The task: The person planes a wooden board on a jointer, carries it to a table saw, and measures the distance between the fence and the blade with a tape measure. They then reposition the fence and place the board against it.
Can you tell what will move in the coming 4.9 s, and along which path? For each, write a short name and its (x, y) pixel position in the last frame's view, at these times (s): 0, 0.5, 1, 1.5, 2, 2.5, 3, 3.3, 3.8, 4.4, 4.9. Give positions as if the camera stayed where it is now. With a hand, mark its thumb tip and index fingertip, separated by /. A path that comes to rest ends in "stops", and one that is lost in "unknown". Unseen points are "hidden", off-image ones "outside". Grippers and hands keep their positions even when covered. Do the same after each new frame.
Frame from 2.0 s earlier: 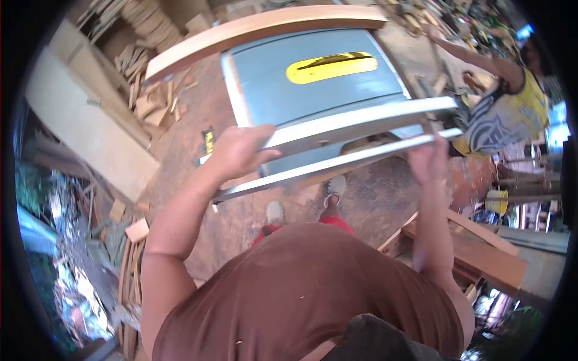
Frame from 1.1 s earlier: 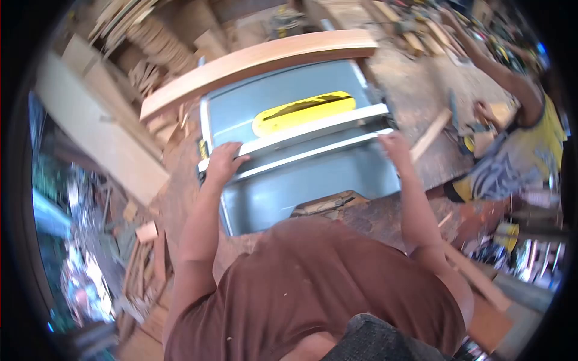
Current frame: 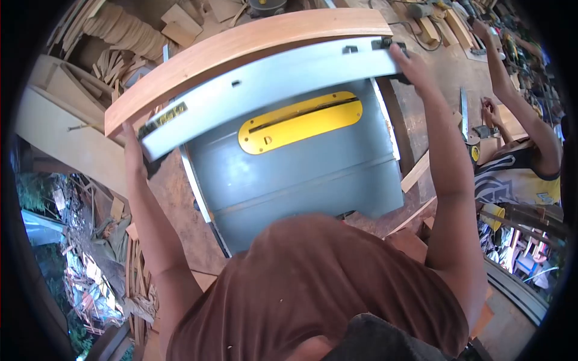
silver metal rip fence: (266, 83) (250, 76) (249, 105) (257, 114) (263, 69) (261, 58) (267, 86) (268, 125) (254, 122) (258, 133) (263, 128)
left hand: (127, 122)/(145, 125) (120, 113)/(137, 118) (132, 144)/(148, 144) (134, 149)/(148, 150) (131, 143)/(144, 127) (147, 130)/(152, 123) (150, 136)/(146, 127) (157, 143)/(166, 135) (136, 166)/(161, 147) (144, 171)/(166, 154) (167, 156)/(175, 151)
right hand: (390, 46)/(394, 56) (386, 29)/(390, 31) (404, 57)/(397, 60) (406, 63)/(399, 62) (397, 27)/(391, 38) (407, 38)/(383, 37) (403, 58)/(396, 50) (423, 81)/(401, 78) (401, 62)/(394, 61) (407, 72)/(398, 68) (411, 71)/(407, 74)

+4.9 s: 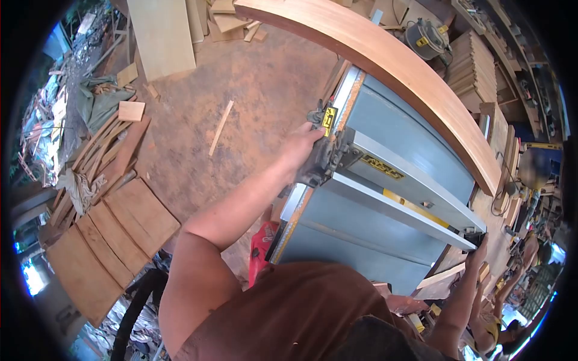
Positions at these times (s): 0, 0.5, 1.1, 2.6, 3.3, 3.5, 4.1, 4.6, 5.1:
silver metal rip fence: (406, 190) (403, 191) (397, 191) (394, 202) (383, 204) (387, 201) (385, 183) (384, 174) (380, 175)
left hand: (321, 124)/(329, 127) (322, 112)/(318, 107) (325, 109)/(322, 102) (345, 120)/(332, 113) (336, 108)/(323, 110) (336, 107)/(323, 110) (330, 111)/(314, 105) (328, 101)/(308, 103) (279, 166)/(283, 165)
right hand: (487, 233)/(481, 228) (490, 231)/(482, 228) (491, 229)/(482, 226) (480, 240)/(476, 234) (469, 245)/(468, 238) (470, 247)/(468, 239) (475, 217)/(474, 214) (474, 212)/(472, 213) (444, 260)/(438, 253)

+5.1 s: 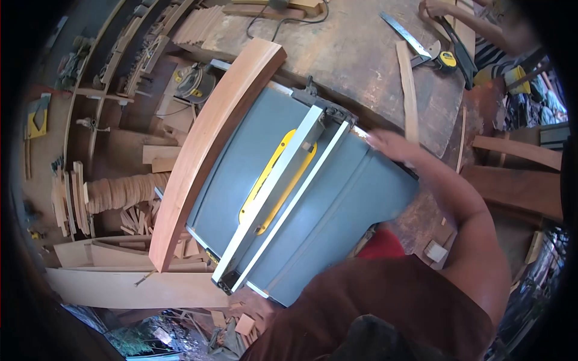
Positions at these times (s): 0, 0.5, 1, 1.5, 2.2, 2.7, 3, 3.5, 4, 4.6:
silver metal rip fence: (282, 190) (282, 190) (269, 199) (266, 200) (272, 204) (278, 208) (277, 211) (290, 199) (309, 174) (288, 194)
left hand: (242, 290)/(251, 280) (254, 293)/(267, 283) (252, 291)/(260, 284) (251, 294)/(258, 287) (252, 292)/(259, 285) (263, 296)/(266, 298) (265, 285)/(269, 292) (348, 136)/(331, 120) (358, 147)/(341, 116) (354, 147)/(342, 116)
right hand: (366, 129)/(364, 127) (371, 176)/(376, 173) (324, 102)/(319, 96) (327, 101)/(325, 99) (325, 100)/(326, 99) (325, 96)/(322, 91) (324, 95)/(317, 95) (328, 106)/(323, 107) (329, 95)/(321, 93) (346, 108)/(331, 109)

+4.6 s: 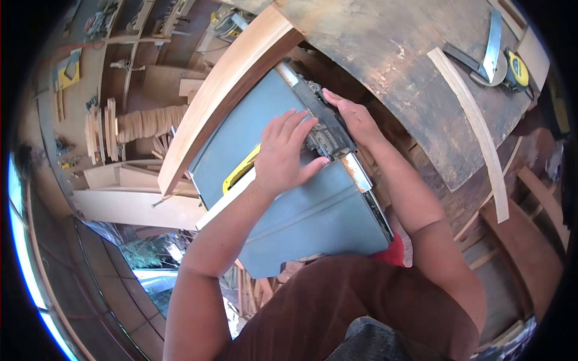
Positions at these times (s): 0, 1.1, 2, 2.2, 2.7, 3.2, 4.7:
silver metal rip fence: (262, 176) (243, 194) (255, 205) stops
portable table saw with gray top: (291, 194) (291, 194) (284, 190) (290, 191) (285, 191) (293, 198) (255, 197)
left hand: (322, 157)/(313, 117) (201, 206)/(206, 202) (242, 257)/(256, 249) (253, 261)/(267, 252) (261, 260)/(272, 250) (293, 282)/(299, 279) (162, 173)/(162, 167)
right hand: (340, 100)/(326, 94) (247, 156)/(238, 137) (377, 233)/(384, 215) (394, 216)/(400, 199) (395, 211)/(398, 192) (336, 235)/(351, 227) (285, 281)/(298, 269)

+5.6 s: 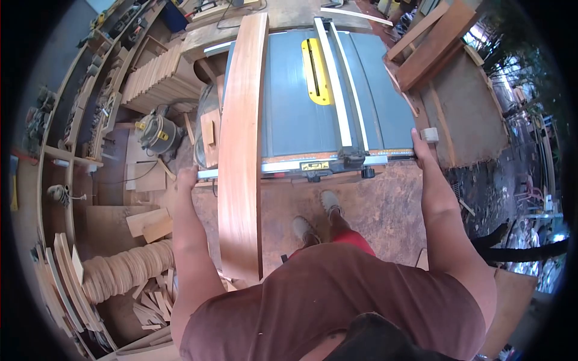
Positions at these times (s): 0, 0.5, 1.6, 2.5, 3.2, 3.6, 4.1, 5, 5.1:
silver metal rip fence: (343, 86) (343, 86) (338, 78) (327, 67) (330, 68) (343, 76) (343, 91) stops
long reddish wooden board: (241, 131) (241, 131) (241, 131) (241, 131) (241, 131) (241, 131) (241, 131) (287, 148) (297, 157)
yellow and black tape measure: outside outside outside outside outside (399, 27) (450, 120) (366, 262) (374, 273)
left hand: (196, 164)/(196, 170) (196, 162)/(197, 166) (350, 110)/(335, 115) (342, 105)/(333, 118) (342, 103)/(330, 119) (352, 107)/(335, 114) (336, 146)/(318, 144) (301, 231)/(308, 228) (318, 238)/(327, 235)
right hand: (414, 128)/(410, 136) (411, 126)/(414, 135) (422, 129)/(416, 133) outside outside (401, 21)/(395, 19) (460, 112)/(437, 108) (382, 260)/(357, 242) (388, 273)/(367, 254)

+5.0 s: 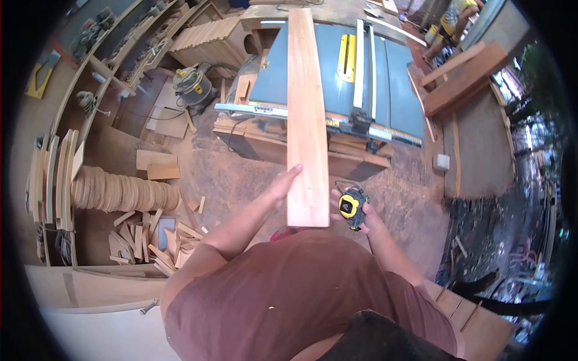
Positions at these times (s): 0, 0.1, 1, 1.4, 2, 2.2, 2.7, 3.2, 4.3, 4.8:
long reddish wooden board: (307, 113) (314, 119) (336, 153) (334, 155) (376, 198) (400, 198) (404, 171) (410, 132) (398, 103) (398, 103)
yellow and black tape measure: (352, 207) (365, 249) (359, 267) (357, 295) outside outside (386, 322) (421, 211) (246, 28) (254, 31)
left hand: (299, 164)/(306, 171) (312, 178)/(321, 184) (332, 103)/(320, 82) (302, 135)/(309, 137) (361, 196)/(394, 200) (389, 192)/(416, 200) (395, 132)/(416, 143) (398, 156)/(409, 176) (284, 86)/(302, 90) (273, 85)/(281, 86)
right hand: (368, 205)/(347, 188) (372, 227)/(354, 207) (390, 275)/(377, 262) (382, 297)/(377, 287) outside/(361, 358) outside/(358, 358) (389, 338)/(384, 324) (426, 249)/(423, 243) (288, 94)/(308, 95) (288, 86)/(291, 88)

